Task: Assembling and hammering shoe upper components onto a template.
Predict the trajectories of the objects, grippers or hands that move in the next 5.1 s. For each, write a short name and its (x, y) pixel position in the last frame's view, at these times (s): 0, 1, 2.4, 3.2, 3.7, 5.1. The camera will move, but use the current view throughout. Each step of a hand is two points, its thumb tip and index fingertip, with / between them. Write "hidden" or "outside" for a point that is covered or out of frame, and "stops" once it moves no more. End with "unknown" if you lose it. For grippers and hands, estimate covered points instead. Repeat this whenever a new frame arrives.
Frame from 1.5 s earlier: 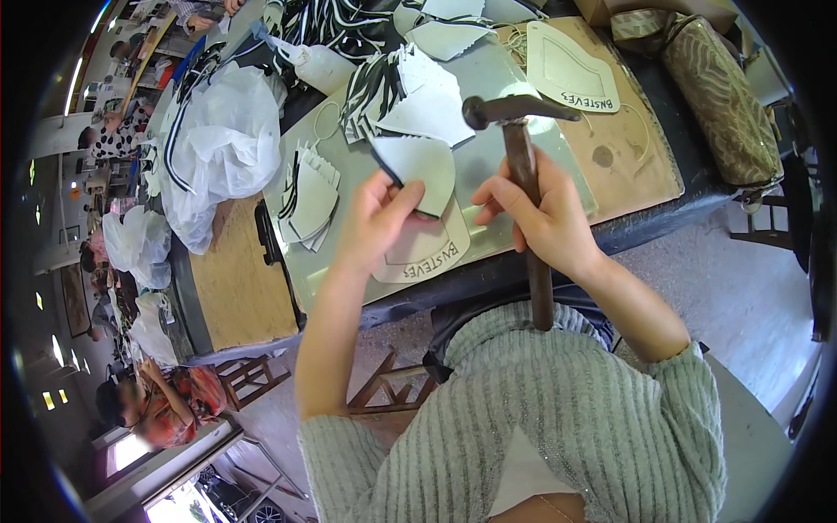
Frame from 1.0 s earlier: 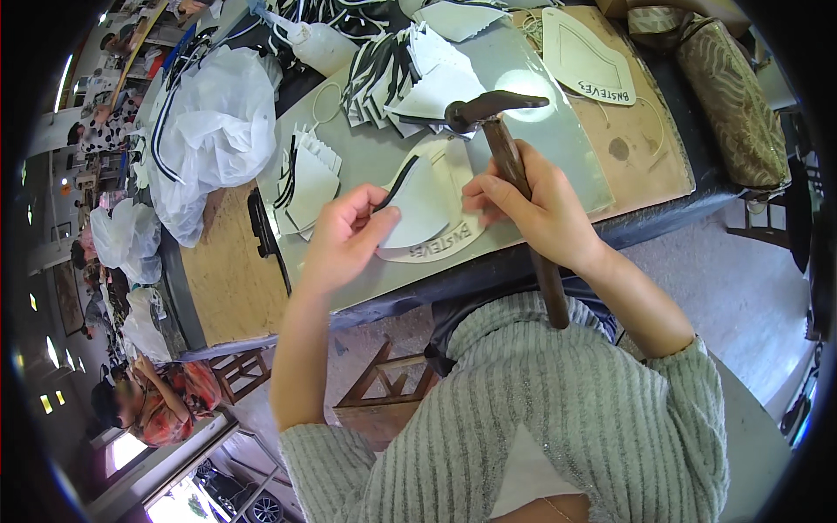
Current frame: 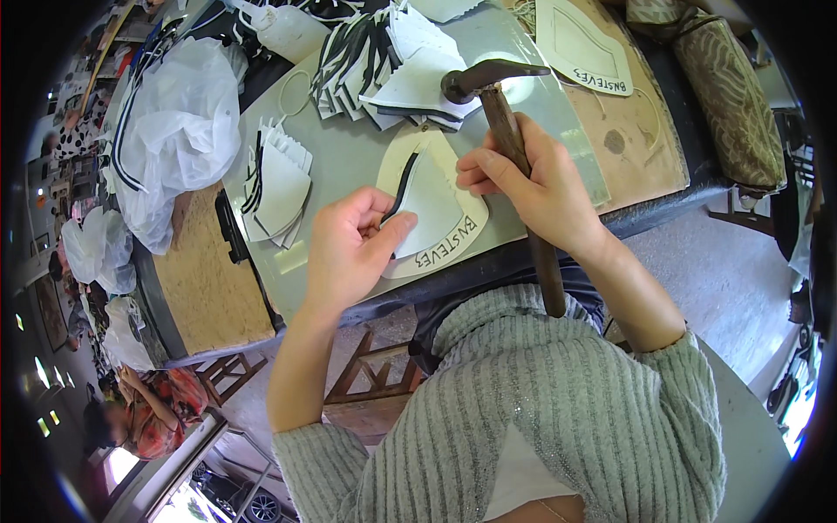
wooden-handled hammer: (513, 150) (482, 186) (478, 190) (464, 232) (505, 187) (517, 174)
white shoe upper piece with black trim: (426, 209) (428, 211) (420, 208) (432, 191) (418, 197) (440, 219)
cream template marked BNSTEVE3: (433, 207) (431, 213) (419, 206) (427, 198) (412, 195) (445, 213)
left hand: (408, 218)/(395, 223) (414, 222)/(399, 223) (452, 271)/(451, 234) (438, 274)/(436, 255) (456, 266)/(441, 227) (425, 206)/(409, 188)
right hand: (481, 152)/(483, 149) (467, 202)/(466, 187) (467, 213)/(469, 192) (482, 245)/(469, 216) (493, 209)/(490, 187) (519, 190)/(544, 169)

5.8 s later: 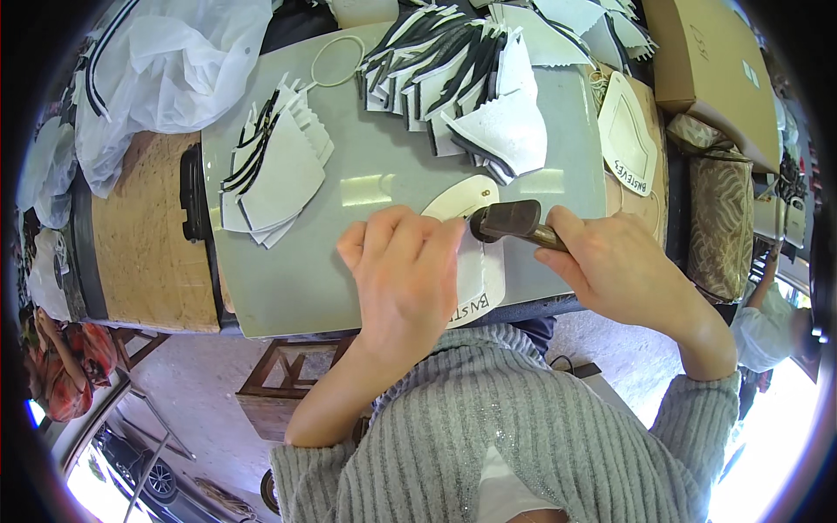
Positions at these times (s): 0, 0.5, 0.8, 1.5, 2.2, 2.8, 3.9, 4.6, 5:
wooden-handled hammer: (549, 237) (541, 233) (544, 230) (535, 233) (551, 220) (544, 242) (523, 244) (506, 257) (508, 260)
white shoe upper piece with black trim: (468, 264) (471, 267) (471, 268) (467, 268) (465, 265) (465, 267) (457, 270) (450, 280) (447, 280)
left hand: (447, 244)/(458, 231) (454, 259)/(456, 232) (453, 259)/(456, 235) (443, 265)/(448, 238) (441, 262)/(446, 239) (439, 274)/(441, 248) (430, 281)/(429, 254) (421, 285)/(424, 261) (412, 287)/(416, 264)
right hand: (542, 257)/(570, 244) (536, 250)/(563, 231) (534, 248)/(565, 230) (533, 250)/(561, 233) (532, 247)/(564, 229) (525, 269)/(560, 249) (505, 276)/(542, 258) stops

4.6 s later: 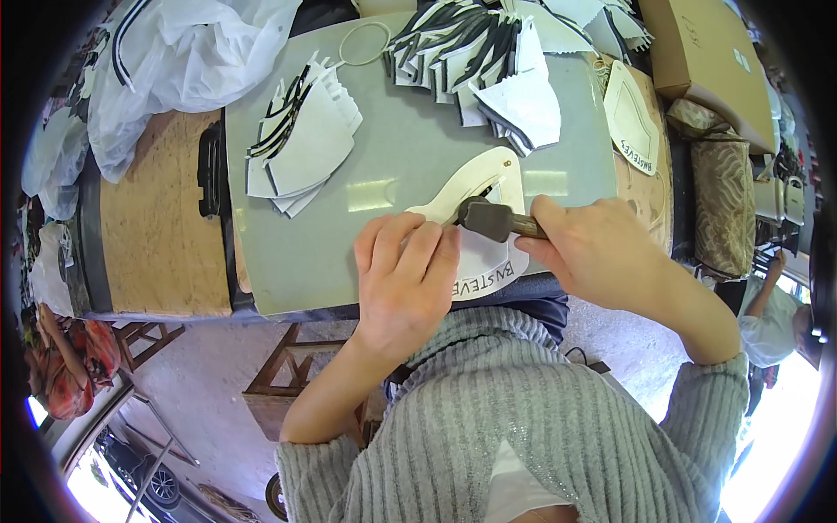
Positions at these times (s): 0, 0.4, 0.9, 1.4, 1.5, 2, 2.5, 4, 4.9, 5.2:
wooden-handled hammer: (528, 226) (530, 230) (521, 236) (517, 228) (517, 230) (512, 243) (492, 242) (488, 227) (548, 208) (595, 191)
white shoe upper piece with black trim: (475, 250) (472, 251) (471, 259) (468, 258) (466, 261) (466, 261) (465, 249) (453, 255) (464, 238) (470, 236)
cream template marked BNSTEVE3: (475, 230) (474, 230) (472, 232) (471, 233) (471, 233) (471, 235) (467, 229) (458, 228) (465, 227) (470, 225)
left hand: (446, 258)/(450, 231) (437, 260)/(442, 233) (433, 261)/(439, 244) (430, 266)/(431, 248) (433, 265)/(431, 249) (435, 265)/(431, 248) (434, 258)/(419, 253) (419, 269)/(402, 251) (419, 269)/(419, 238) (435, 266)/(428, 234)
right hand: (526, 245)/(557, 229) (524, 245)/(556, 230) (518, 251)/(554, 236) (522, 246)/(551, 221) (522, 248)/(552, 221) (510, 263)/(542, 236) (486, 259)/(521, 245) (473, 255)/(507, 239) (535, 224)/(559, 218) (579, 203)/(587, 215)

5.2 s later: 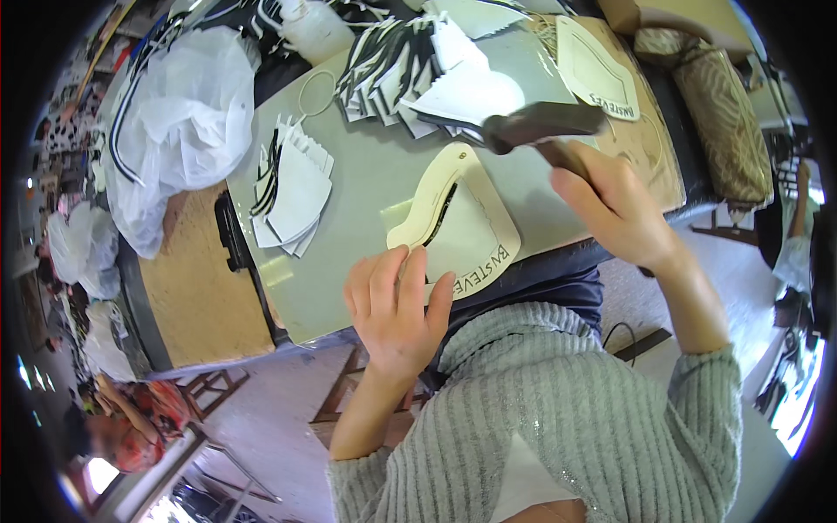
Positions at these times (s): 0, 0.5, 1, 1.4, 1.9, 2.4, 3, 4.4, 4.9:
wooden-handled hammer: (565, 160) (543, 272) (555, 239) (548, 187) (520, 181) (537, 186) (523, 188) (514, 193) (513, 209)
left hand: (435, 273)/(416, 246) (442, 225)/(433, 216) (438, 212)/(428, 207) (441, 214)/(431, 209) (444, 213)/(436, 208) (441, 217)/(427, 199) (442, 214)/(429, 210) (450, 242)/(426, 219) (428, 260)/(404, 229)
right hand: (549, 177)/(568, 185) (552, 257)/(491, 223) (562, 230)/(510, 194) (529, 213)/(502, 214) (492, 192)/(471, 194) (503, 209)/(498, 215) (495, 202)/(490, 221) (490, 209)/(487, 227) (487, 233)/(484, 235)

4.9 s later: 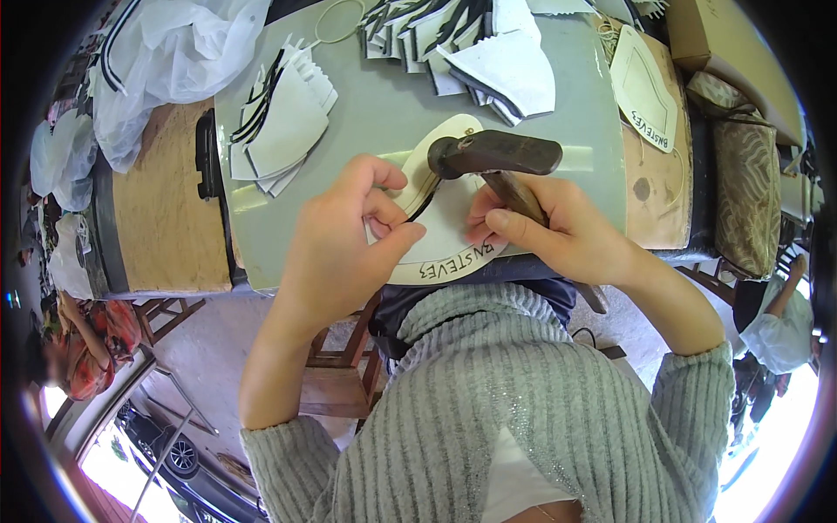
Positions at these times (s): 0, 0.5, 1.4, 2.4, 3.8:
wooden-handled hammer: (518, 197) (517, 200) (571, 163) (613, 159) (613, 159)
white shoe upper piece with black trim: (442, 222) (440, 227) (449, 216) (473, 213) (453, 223)
cream template marked BNSTEVE3: (439, 211) (437, 214) (448, 209) (472, 211) (458, 214)
left hand: (415, 230)/(396, 190) (413, 232)/(396, 203) (437, 214)/(415, 178) (465, 193)/(449, 149) (440, 278)/(405, 200)
right hand: (488, 218)/(482, 217) (484, 220)/(481, 218) (539, 170)/(527, 177) (511, 242)/(515, 225) (481, 220)/(522, 223)

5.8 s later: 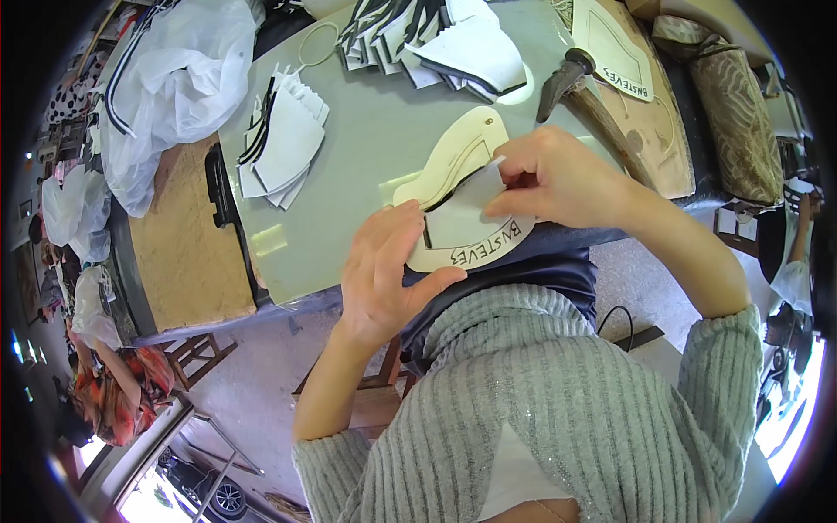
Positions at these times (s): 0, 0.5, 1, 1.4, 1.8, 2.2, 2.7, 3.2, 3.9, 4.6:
white shoe upper piece with black trim: (463, 213) (460, 212) (460, 211) (461, 212) (458, 211) (460, 210) (467, 210) (470, 205) (483, 212) (490, 216)
cream template marked BNSTEVE3: (464, 196) (460, 196) (462, 196) (461, 195) (457, 194) (458, 195) (462, 191) (466, 195) (480, 203) (484, 201)
left hand: (457, 272)/(420, 218) (453, 272)/(418, 216) (454, 271)/(419, 214) (455, 272)/(428, 228) (451, 271)/(442, 241) (449, 273)/(441, 243) (446, 262)/(472, 235) (461, 275)/(473, 239) (467, 211)/(470, 173) (454, 212)/(481, 175)
right hand: (490, 214)/(525, 192) (487, 207)/(529, 195) (485, 205)/(531, 200) (487, 205)/(533, 195) (484, 209)/(525, 192) (493, 213)/(512, 201) (501, 221)/(518, 198) (519, 261)/(490, 205) (521, 223)/(498, 176) (543, 217)/(520, 170)

